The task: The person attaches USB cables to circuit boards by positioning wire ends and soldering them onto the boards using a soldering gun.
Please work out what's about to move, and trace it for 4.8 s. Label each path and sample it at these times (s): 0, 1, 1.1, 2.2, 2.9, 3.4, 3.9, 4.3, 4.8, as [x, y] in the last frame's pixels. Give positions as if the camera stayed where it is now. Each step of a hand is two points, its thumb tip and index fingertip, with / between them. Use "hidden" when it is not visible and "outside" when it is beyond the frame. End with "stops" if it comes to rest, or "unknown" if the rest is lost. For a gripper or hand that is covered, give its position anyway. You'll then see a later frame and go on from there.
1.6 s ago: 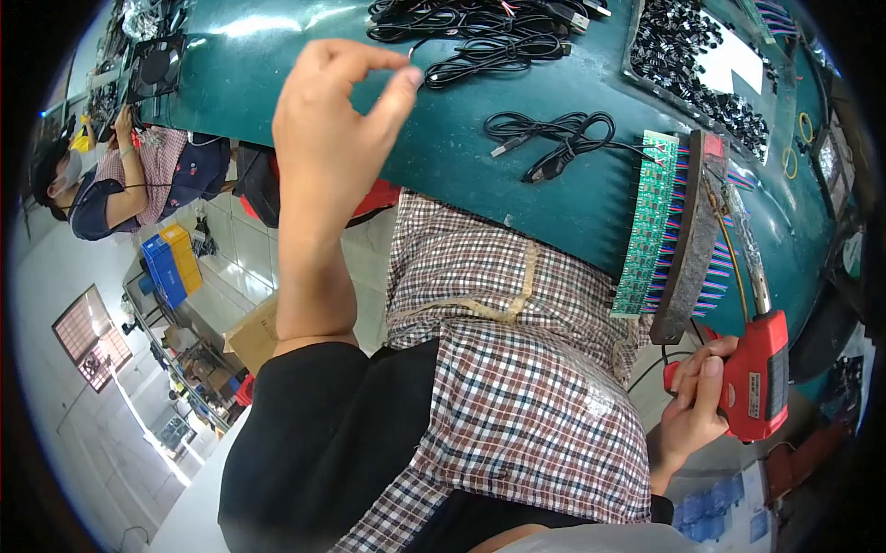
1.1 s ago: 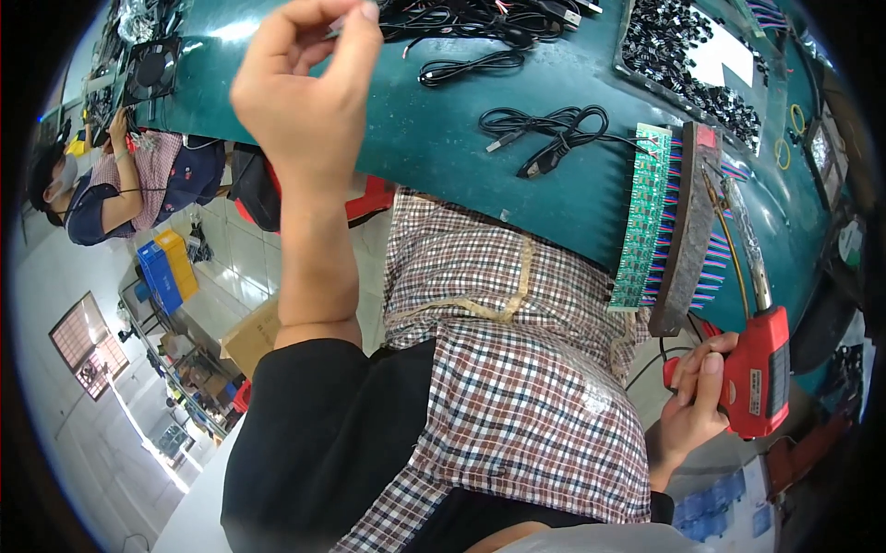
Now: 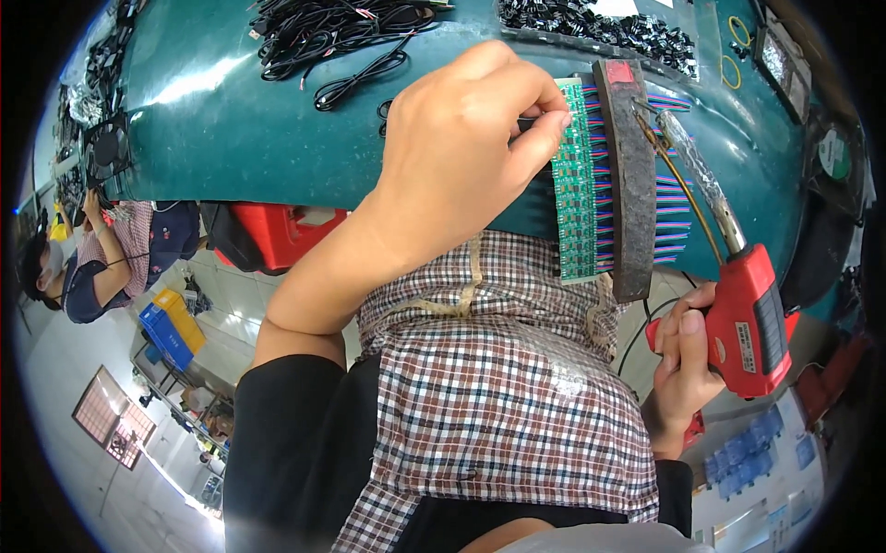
red soldering gun: [746, 294] [751, 287] [777, 259] [724, 180] [746, 294] [706, 297] [717, 303] [720, 302] [713, 301]
left hand: [550, 117]/[548, 107] [558, 121]/[547, 113] [565, 128]/[551, 117] [567, 134]/[551, 125] [547, 121]/[540, 116] [545, 115]/[536, 112] [546, 111]/[534, 110] [543, 110]/[535, 109] [547, 121]/[537, 115]
right hand: [687, 309]/[696, 292] [679, 309]/[698, 273] [678, 302]/[714, 242] [600, 281]/[637, 170] [676, 324]/[702, 278] [649, 317]/[656, 306] [653, 315]/[664, 311] [658, 316]/[669, 305] [652, 322]/[657, 312]

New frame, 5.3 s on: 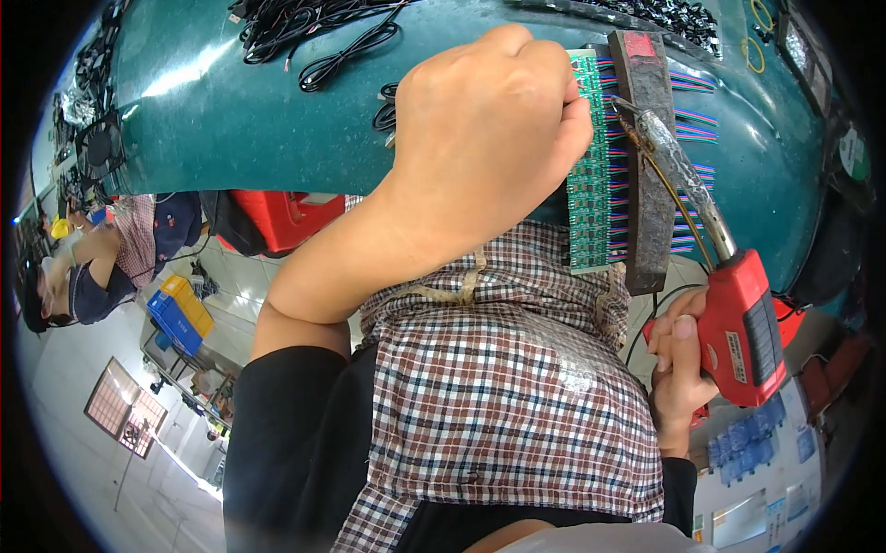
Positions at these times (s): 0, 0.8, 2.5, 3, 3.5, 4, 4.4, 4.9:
red soldering gun: [739, 303] [753, 312] [775, 296] [771, 242] [781, 259] [724, 315] [713, 308] [723, 315]
bundled black USB cable: [386, 108] [436, 103] stops
bundled black USB cable: [347, 55] [362, 41] hidden [401, 83] [374, 97] stops
left hand: [559, 98]/[546, 94] [385, 26]/[365, 23] [551, 103]/[551, 88] [569, 140]/[576, 136] [557, 118]/[556, 114] [555, 114]/[553, 112] [555, 111]/[548, 112] [557, 107]/[548, 106]
right hand: [673, 315]/[682, 306] [691, 318]/[697, 310] [694, 321]/[711, 282] [622, 306]/[686, 194] [661, 320]/[702, 217] [658, 327]/[672, 298] [652, 318]/[657, 314] [658, 326]/[664, 320]

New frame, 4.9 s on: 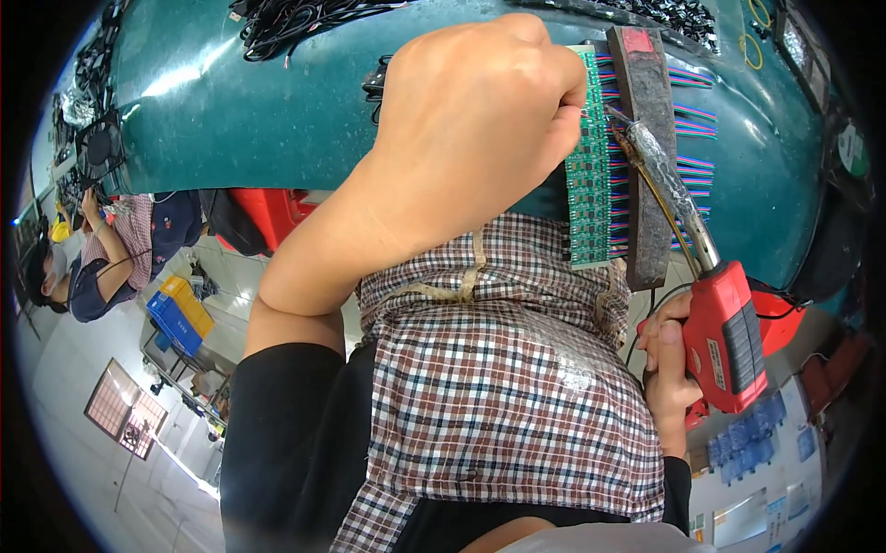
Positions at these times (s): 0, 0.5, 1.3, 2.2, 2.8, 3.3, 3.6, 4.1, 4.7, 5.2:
red soldering gun: [724, 311] [721, 313] [724, 315] [738, 320] [740, 328] [716, 316] [712, 314] [720, 320] [716, 313] [726, 324]
bundled black USB cable: [375, 87] [381, 87] [392, 91] [435, 88] hidden hidden hidden hidden hidden hidden
bundled black USB cable: hidden hidden hidden [374, 5] [377, 78] [401, 48] [410, 37] [416, 30] stops
left hand: [559, 102]/[550, 101] [569, 106]/[551, 104] [563, 112]/[551, 113] [368, 10]/[361, 3] [559, 131]/[555, 115] [586, 113]/[580, 101] [584, 107]/[568, 101] [584, 103]/[563, 96] stops
right hand: [659, 322]/[665, 316] [657, 324]/[662, 316] [659, 324]/[666, 322] [679, 326]/[684, 307] [678, 333]/[684, 312] [654, 328]/[659, 312] [650, 325]/[654, 319] [657, 327]/[663, 329] stops

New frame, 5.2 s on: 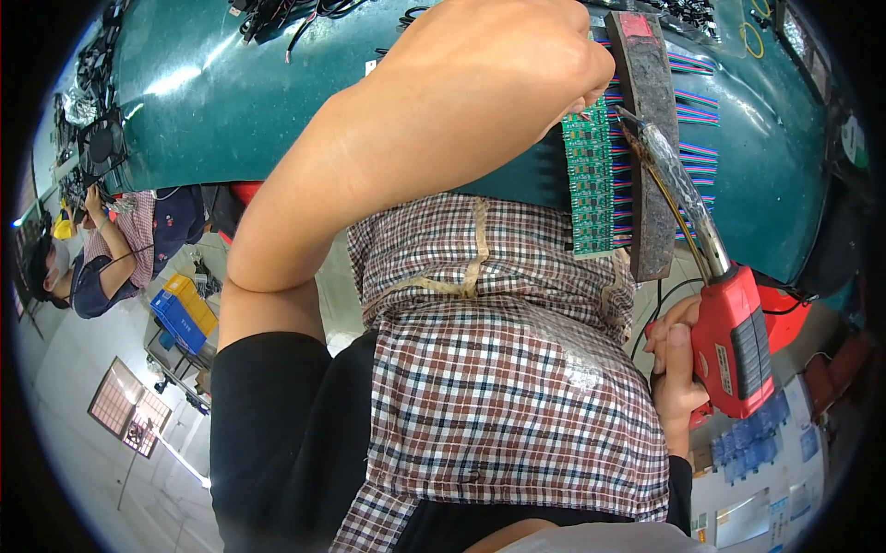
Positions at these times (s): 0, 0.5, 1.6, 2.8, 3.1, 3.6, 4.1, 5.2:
red soldering gun: [732, 317] [721, 314] [740, 317] [741, 317] [745, 321] [758, 305] [763, 300] [714, 314]
bundled black USB cable: [411, 19] [414, 23] [417, 26] [422, 66] stops
bundled black USB cable: hidden hidden hidden [294, 12] [225, 37] [556, 139] [533, 117] hidden
left hand: [586, 88]/[558, 81] [587, 103]/[559, 92] [580, 107]/[564, 96] outside unknown
right hand: [667, 323]/[673, 322] [657, 328]/[662, 321] [680, 326]/[682, 303] [685, 323]/[696, 297] [685, 326]/[696, 297] [690, 304]/[703, 280] [693, 303]/[704, 278] [654, 324]/[655, 321]

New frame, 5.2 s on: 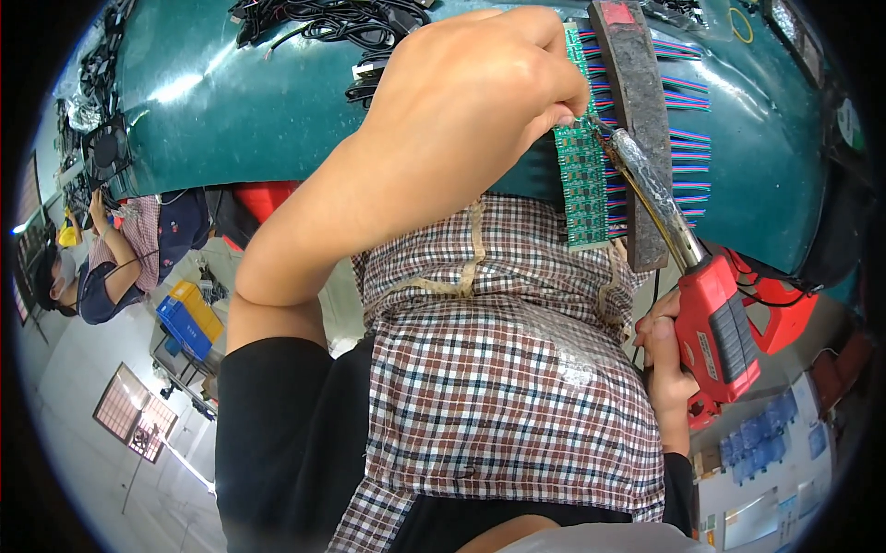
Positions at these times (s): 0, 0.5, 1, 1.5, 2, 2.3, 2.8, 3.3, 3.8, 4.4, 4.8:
red soldering gun: [714, 307] [719, 310] [725, 314] [736, 321] [735, 320] [723, 318] [711, 312] [727, 319] [750, 318] stops
bundled black USB cable: hidden hidden hidden hidden hidden hidden [406, 122] [407, 123] [430, 130] [461, 140] [461, 140]
right hand: [653, 318]/[655, 316] [650, 322]/[657, 316] [662, 321]/[671, 317] [673, 327]/[677, 322] [671, 329]/[674, 325] [660, 329]/[666, 313] [647, 328]/[655, 325] [663, 329]/[669, 325] [692, 320]/[695, 315] stops

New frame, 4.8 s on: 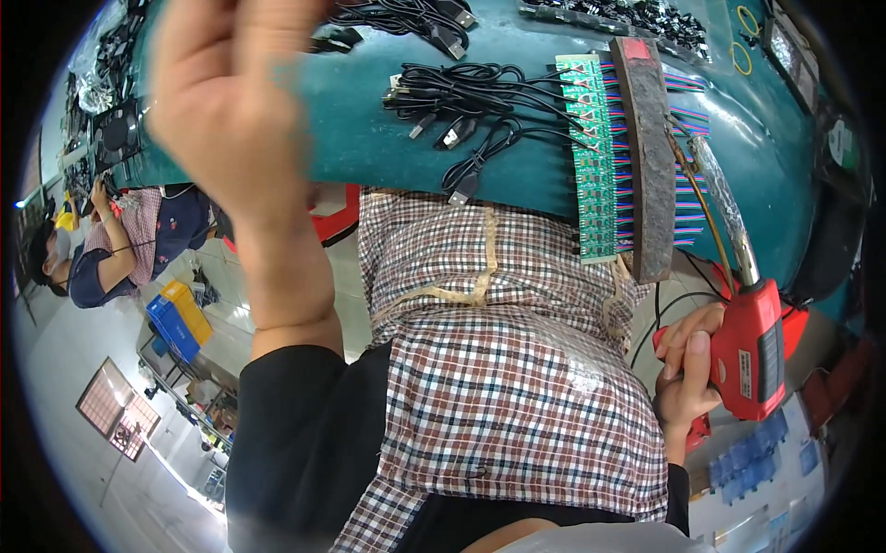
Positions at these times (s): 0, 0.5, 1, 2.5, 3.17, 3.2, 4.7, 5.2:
red soldering gun: [750, 328] [763, 262] [726, 213] [707, 323] [708, 323] [708, 322] [730, 335] [726, 342]
bundled black USB cable: [336, 39] [590, 191] [604, 233] [561, 150] [561, 149] [561, 149] hidden hidden
left hand: outside [594, 192]/[604, 183] [598, 231]/[604, 223] [562, 148]/[558, 142] [559, 145]/[559, 141] [560, 145]/[558, 140] [564, 155]/[555, 148] [601, 146]/[586, 135]
right hand: [696, 330]/[695, 331] [664, 279]/[693, 240] [624, 249]/[671, 205] [649, 337]/[655, 333] [650, 338]/[659, 338] [650, 337]/[660, 337] [671, 340]/[684, 320] [665, 352]/[679, 327]

